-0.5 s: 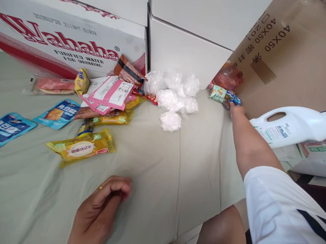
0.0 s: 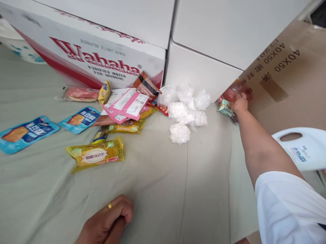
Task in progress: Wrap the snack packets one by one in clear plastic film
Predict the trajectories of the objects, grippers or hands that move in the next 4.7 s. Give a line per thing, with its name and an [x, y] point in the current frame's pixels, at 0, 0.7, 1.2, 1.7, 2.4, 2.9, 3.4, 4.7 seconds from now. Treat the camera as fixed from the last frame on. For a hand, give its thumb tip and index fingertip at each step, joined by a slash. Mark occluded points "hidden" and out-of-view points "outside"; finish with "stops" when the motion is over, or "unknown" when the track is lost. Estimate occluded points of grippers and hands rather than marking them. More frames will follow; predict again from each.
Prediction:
translucent pink plastic bowl: [243, 111] [245, 138] [247, 127] [249, 118] [237, 116] [240, 120] stops
stack of pink and white snack packets: [126, 104] [126, 104] [126, 104] [126, 104] [126, 104] [126, 104] [116, 106] [217, 158]

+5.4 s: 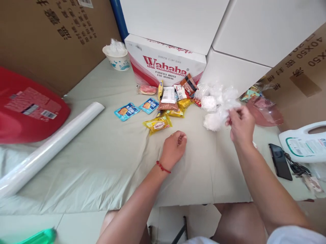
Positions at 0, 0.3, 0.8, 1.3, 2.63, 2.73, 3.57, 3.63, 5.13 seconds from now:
sheet of clear plastic film: hidden [205, 149] [210, 151] [205, 145] [193, 148] [193, 150] [183, 149] [184, 151] [185, 155]
left hand: [184, 137]/[186, 138] [208, 149]/[200, 144] [207, 149]/[201, 153] [197, 138]/[192, 141] unknown

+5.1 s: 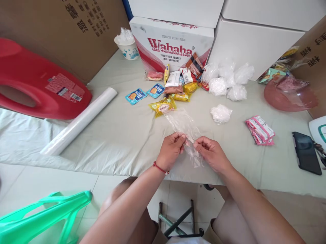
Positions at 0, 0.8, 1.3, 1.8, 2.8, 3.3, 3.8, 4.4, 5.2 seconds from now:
stack of pink and white snack packets: [260, 130] [260, 130] [260, 130] [260, 130] [260, 130] [260, 130] [263, 129] [266, 125] [195, 135]
sheet of clear plastic film: [186, 134] [186, 143] [191, 140] [192, 146] [196, 141] [206, 143] [204, 143] [200, 142] [195, 150]
left hand: [188, 135]/[188, 139] [162, 134]/[170, 132] [185, 134]/[180, 123] [185, 136]/[178, 124] [188, 126]/[186, 117] [191, 135]/[192, 127] [192, 133]/[193, 124] [190, 130]/[189, 119] [181, 134]/[185, 126]
right hand: [192, 144]/[195, 148] [204, 137]/[207, 142] [211, 140]/[212, 142] [217, 124]/[217, 126] [195, 165]/[191, 147] [242, 136]/[238, 128] [256, 124]/[270, 123] [258, 130]/[272, 121] [197, 146]/[191, 127]

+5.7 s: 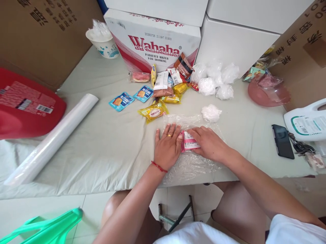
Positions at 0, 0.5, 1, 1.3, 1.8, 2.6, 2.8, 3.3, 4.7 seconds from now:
sheet of clear plastic film: [191, 153] [190, 152] [192, 155] [195, 150] [197, 155] [192, 156] [194, 157] [196, 158] [179, 138]
left hand: [181, 136]/[181, 126] [175, 134]/[176, 129] [171, 134]/[171, 128] [188, 157]/[199, 148] [179, 160]/[191, 156] [154, 137]/[161, 134] [192, 152]/[197, 141] [189, 151]/[193, 147] [158, 140]/[158, 142]
right hand: [192, 147]/[187, 132] [192, 149]/[185, 129] [191, 119]/[191, 110] [191, 119]/[188, 118] [198, 149]/[190, 148] [199, 148]/[188, 149] [199, 147]/[190, 148] [212, 170]/[208, 159] [192, 135]/[196, 141]

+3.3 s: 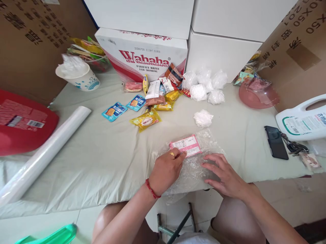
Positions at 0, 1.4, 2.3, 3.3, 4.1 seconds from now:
stack of pink and white snack packets: [185, 146] [181, 146] [182, 146] [183, 145] [176, 144]
sheet of clear plastic film: [190, 165] [171, 146] [184, 147] [194, 148] [176, 144]
left hand: [181, 159]/[185, 154] [151, 149]/[151, 151] [166, 139]/[163, 142] [191, 158]/[186, 146] [166, 148]/[170, 145]
right hand: [205, 177]/[200, 166] [183, 143]/[188, 147] [191, 143]/[186, 136] [207, 148]/[207, 148] [185, 139]/[184, 142]

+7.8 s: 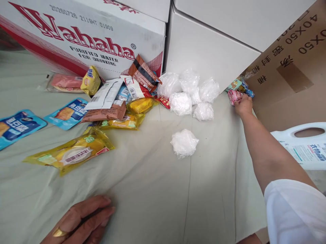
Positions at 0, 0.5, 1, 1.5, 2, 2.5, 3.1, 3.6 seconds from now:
white and teal paper cup with crumpled film: outside outside outside outside outside outside [85, 235] [115, 229]

